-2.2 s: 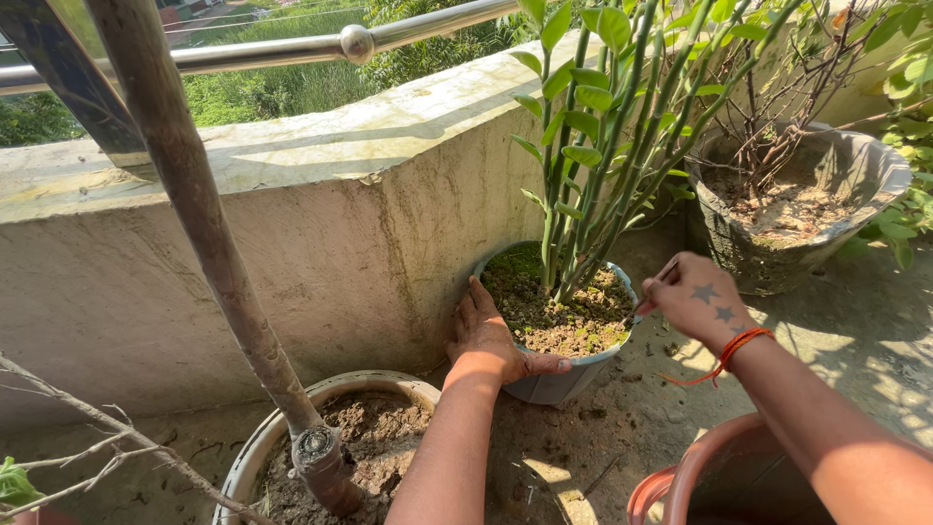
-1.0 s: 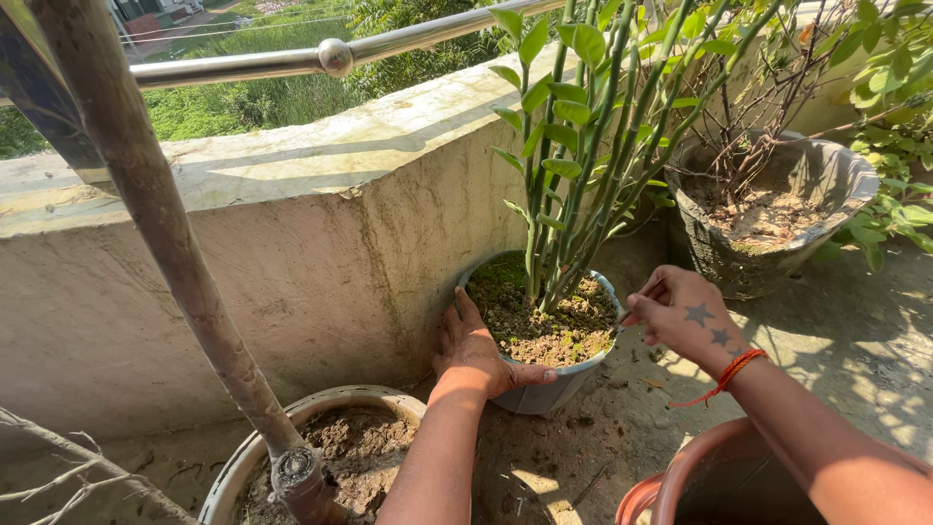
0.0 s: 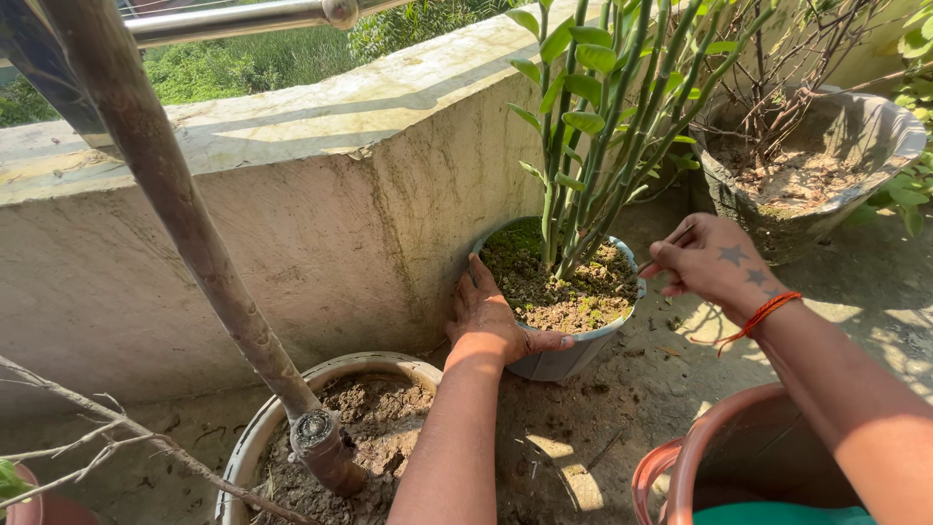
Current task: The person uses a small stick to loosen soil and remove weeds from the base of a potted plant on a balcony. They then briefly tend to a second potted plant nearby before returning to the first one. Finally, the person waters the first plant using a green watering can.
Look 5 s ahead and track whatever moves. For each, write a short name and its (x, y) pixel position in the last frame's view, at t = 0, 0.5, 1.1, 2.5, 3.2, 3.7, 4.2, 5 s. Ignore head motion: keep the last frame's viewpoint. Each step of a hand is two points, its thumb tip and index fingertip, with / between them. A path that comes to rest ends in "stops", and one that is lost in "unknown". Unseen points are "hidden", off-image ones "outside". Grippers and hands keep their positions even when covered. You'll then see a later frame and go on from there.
small thin stick: (659, 255) (645, 294) (650, 284) (683, 254) (649, 283) (668, 237) (630, 275) (596, 278)
right hand: (653, 241)/(664, 250) (648, 274)/(658, 283) (650, 266)/(661, 272) (668, 252)/(677, 259) (646, 272)/(656, 279) (653, 234)/(662, 243) (628, 262)/(642, 270) (599, 264)/(613, 267)

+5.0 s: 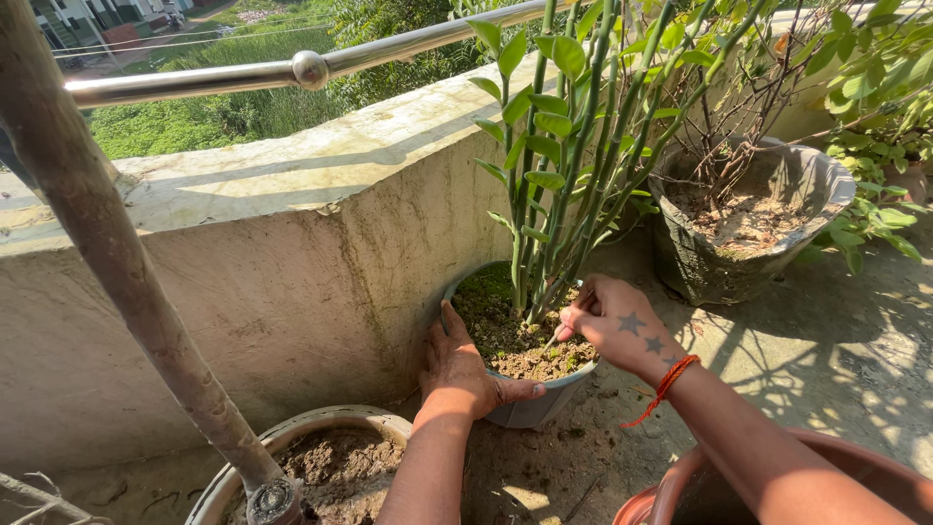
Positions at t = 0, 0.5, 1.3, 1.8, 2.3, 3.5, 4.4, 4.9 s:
small thin stick: (566, 324) (587, 309) (596, 328) (614, 292) (613, 313) (619, 322) (607, 326) (569, 332)
right hand: (568, 310)/(581, 312) (589, 296)/(602, 303) (592, 311)/(611, 320) (605, 290)/(620, 299) (604, 300)/(619, 309) (615, 305)/(628, 315) (605, 311)/(618, 319) (567, 324)/(580, 328)

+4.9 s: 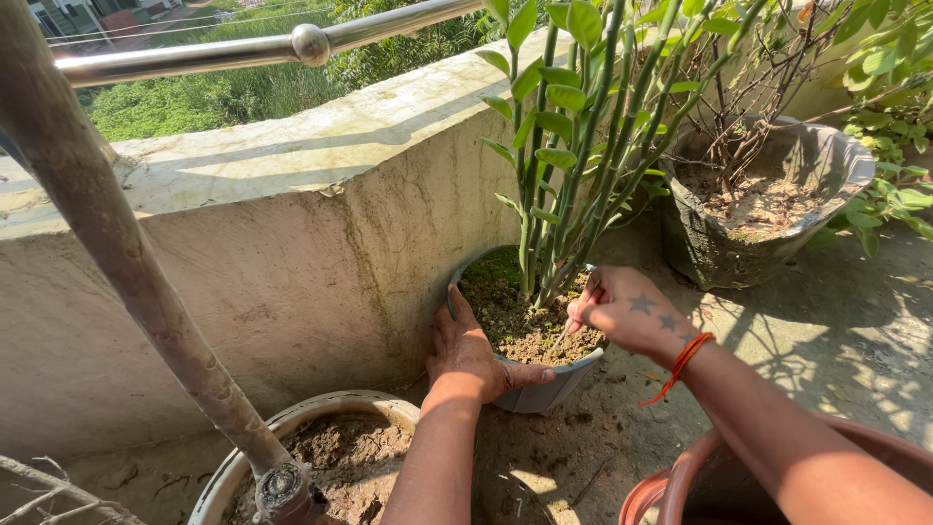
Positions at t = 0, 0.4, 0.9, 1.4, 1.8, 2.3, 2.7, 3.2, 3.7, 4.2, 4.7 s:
small thin stick: (576, 315) (569, 312) hidden hidden hidden hidden hidden hidden hidden (626, 425) hidden
left hand: (551, 383)/(445, 286) (550, 384)/(444, 286) (551, 383)/(443, 284) (550, 382)/(443, 286) (549, 379)/(441, 284) (550, 380)/(443, 284) (550, 381)/(442, 284) (552, 381)/(442, 286) (549, 381)/(441, 285) (548, 380)/(442, 283) (509, 392)/(421, 293)
right hand: (573, 306)/(587, 311) (565, 301)/(578, 304) (560, 317)/(575, 324) (587, 283)/(604, 289) (539, 330)/(555, 331) (568, 336)/(576, 337) (605, 304)/(618, 307) (603, 304)/(617, 308) (583, 332)/(605, 333) (623, 352)/(606, 346) (521, 332)/(502, 311)

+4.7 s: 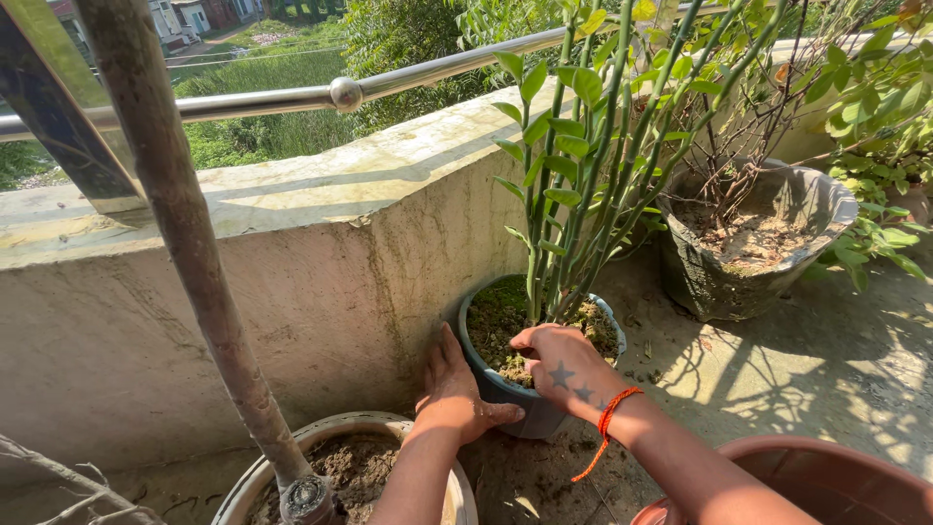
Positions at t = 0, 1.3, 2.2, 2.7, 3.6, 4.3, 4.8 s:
left hand: (521, 421)/(437, 323) (525, 397)/(431, 313) (553, 408)/(450, 324) stops
right hand: (532, 362)/(514, 341) (558, 306)/(547, 303) (549, 338)/(546, 336) (548, 339)/(541, 331) (547, 376)/(512, 341) (558, 349)/(559, 344) (571, 351)/(566, 350)

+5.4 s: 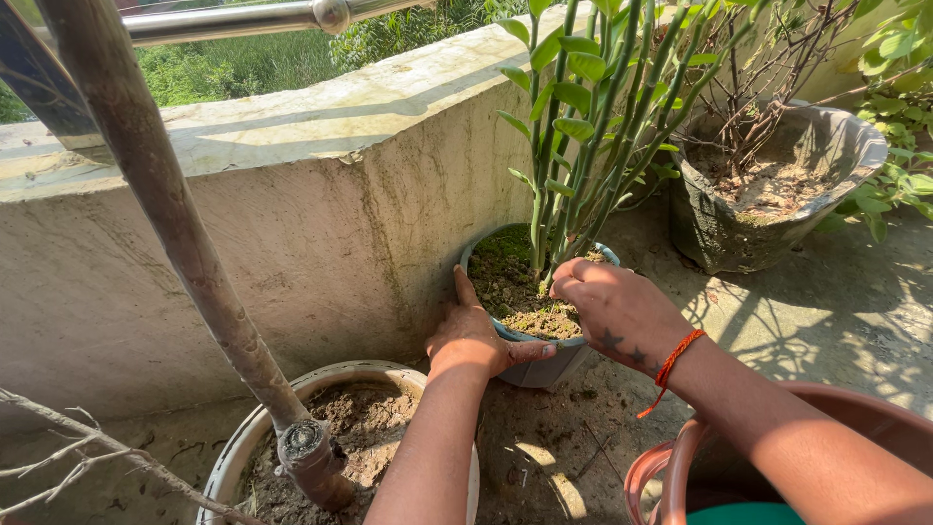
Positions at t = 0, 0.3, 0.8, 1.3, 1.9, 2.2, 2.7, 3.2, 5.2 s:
brown plastic bucket: (799, 467) (799, 467) (911, 495) outside outside outside (842, 473) stops
green plastic watering mug: (744, 515) (744, 515) outside (865, 478) (891, 455) outside (752, 181) (703, 189) outside
left hand: (553, 359)/(450, 271) (557, 340)/(500, 259) (747, 466)/(781, 410) (873, 430)/(908, 368) (760, 396)/(789, 333) (751, 399)/(709, 346) (579, 333)/(461, 257) (570, 345)/(462, 262) (568, 344)/(467, 259)
right hand: (582, 303)/(557, 292) (675, 314)/(669, 295) outside/(791, 524) outside outside outside (712, 236)/(719, 231) (620, 235)/(635, 228) outside

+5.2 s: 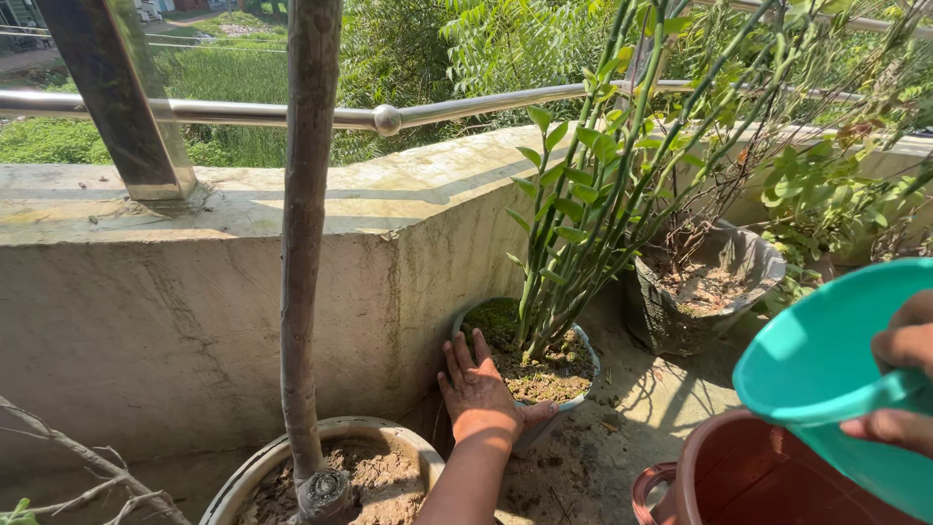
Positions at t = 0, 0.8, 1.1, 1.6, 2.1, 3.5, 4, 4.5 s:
green plastic watering mug: (853, 379) outside outside (784, 303) (820, 521) (767, 514) stops
left hand: (557, 412)/(469, 327) (553, 416)/(467, 331) (560, 416)/(472, 329) (559, 417)/(474, 329) (559, 413)/(472, 328) (489, 389)/(457, 329) (486, 387)/(457, 332) (508, 412)/(455, 328)
right hand: (872, 443)/(872, 400) outside outside (701, 358)/(713, 340) outside/(826, 512) (494, 401)/(511, 352) (498, 410)/(512, 350) (493, 419)/(513, 349)

